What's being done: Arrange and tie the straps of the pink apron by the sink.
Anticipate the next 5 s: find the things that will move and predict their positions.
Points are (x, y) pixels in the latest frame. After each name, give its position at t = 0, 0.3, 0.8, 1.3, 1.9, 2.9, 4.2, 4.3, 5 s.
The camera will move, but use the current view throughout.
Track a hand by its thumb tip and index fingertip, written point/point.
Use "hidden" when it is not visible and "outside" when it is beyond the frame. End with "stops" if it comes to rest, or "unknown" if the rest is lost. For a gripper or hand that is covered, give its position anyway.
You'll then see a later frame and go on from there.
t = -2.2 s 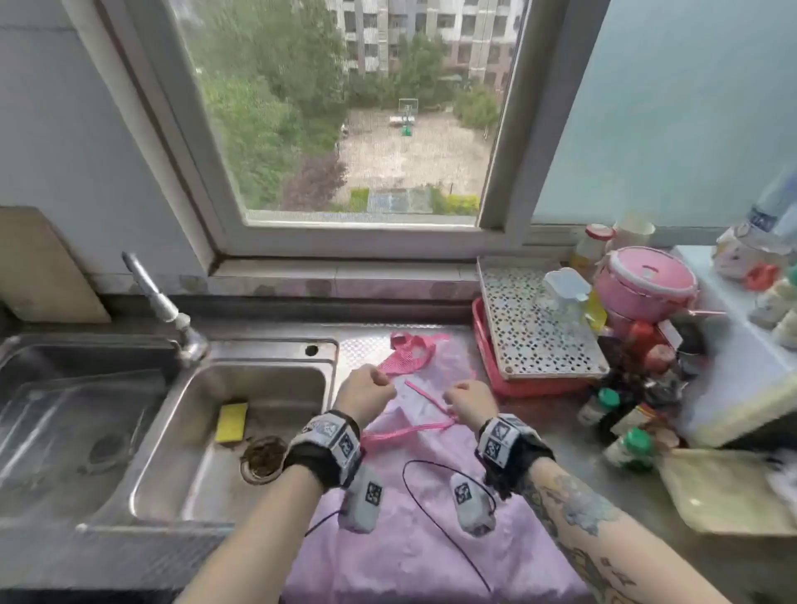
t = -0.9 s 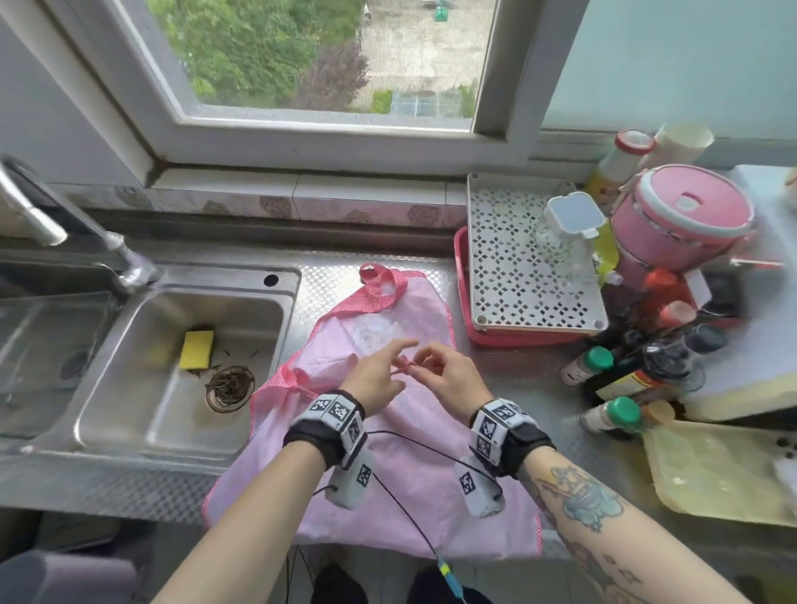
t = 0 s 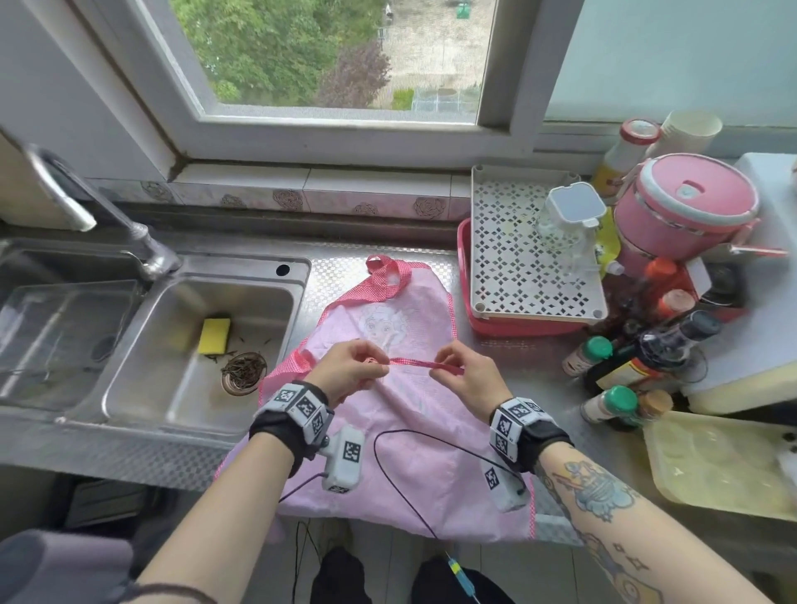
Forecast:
pink apron: (392, 411) (396, 413) (399, 407) (393, 404) (385, 405) (379, 416) (370, 415) (370, 415) (379, 420)
left hand: (385, 375)/(385, 365) (364, 343)/(372, 354) (362, 333)/(361, 354) (364, 340)/(361, 362) (311, 330)/(312, 355) (335, 394)/(333, 399) (377, 417)/(374, 425) (378, 398)/(379, 406) (387, 380)/(403, 370)
right hand: (431, 373)/(438, 366) (427, 373)/(441, 363) (469, 344)/(468, 330) (464, 366)/(466, 360) (546, 371)/(547, 371) (448, 424)/(443, 418) (406, 388)/(397, 389) (402, 387)/(397, 385) (396, 385)/(385, 370)

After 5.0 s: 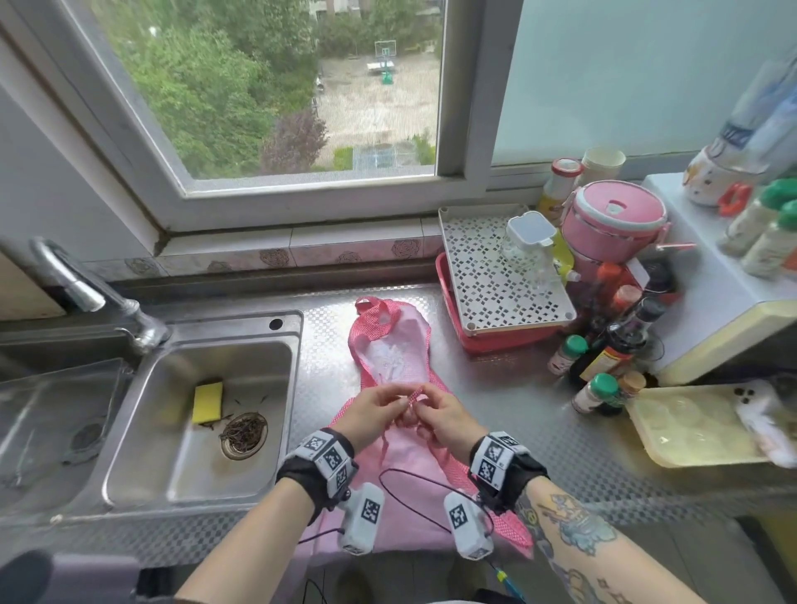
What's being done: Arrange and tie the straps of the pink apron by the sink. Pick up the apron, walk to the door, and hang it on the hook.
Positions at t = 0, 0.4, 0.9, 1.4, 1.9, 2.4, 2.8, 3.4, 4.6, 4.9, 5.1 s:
pink apron: (405, 442) (405, 446) (403, 446) (401, 446) (403, 446) (402, 442) (385, 437) (384, 439) outside hidden hidden
left hand: (406, 403)/(418, 391) (407, 403)/(406, 401) (410, 405)/(397, 401) (395, 399)/(389, 395) (404, 402)/(395, 405) (381, 400)/(372, 405) (344, 404)/(347, 400) (285, 389)/(291, 385) outside unknown
right hand: (414, 407)/(402, 395) (411, 391)/(412, 394) (413, 389)/(411, 392) (396, 396)/(405, 404) (389, 401)/(400, 424) (422, 421)/(436, 433) (381, 384)/(387, 375) (369, 306)/(362, 312) unknown

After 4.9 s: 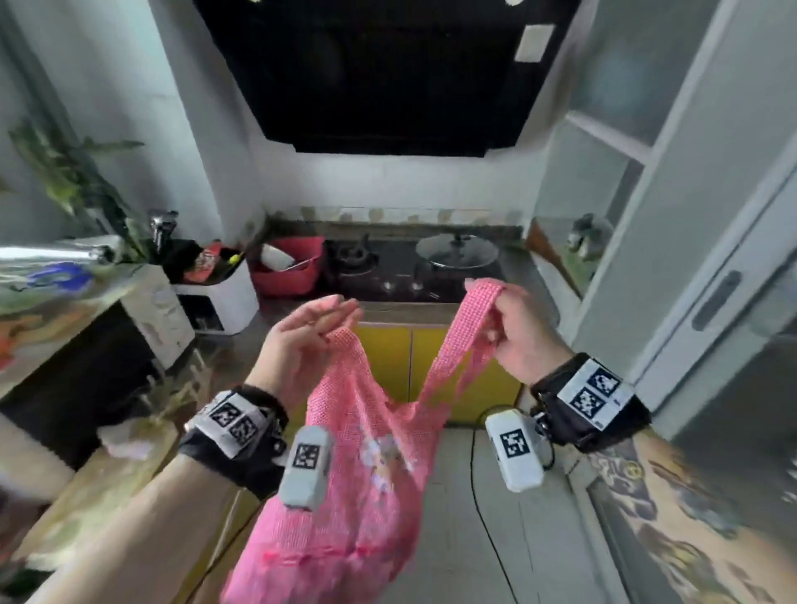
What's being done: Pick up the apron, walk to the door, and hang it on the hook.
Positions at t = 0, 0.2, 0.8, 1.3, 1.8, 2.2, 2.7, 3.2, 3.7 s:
pink apron: (346, 517) (417, 438) (582, 368) (775, 393) outside outside outside outside outside
left hand: (333, 355)/(343, 310) (428, 311)/(443, 286) (666, 283)/(666, 280) outside outside outside outside outside outside
right hand: (468, 288)/(474, 308) (589, 249)/(587, 268) outside outside outside outside outside outside outside

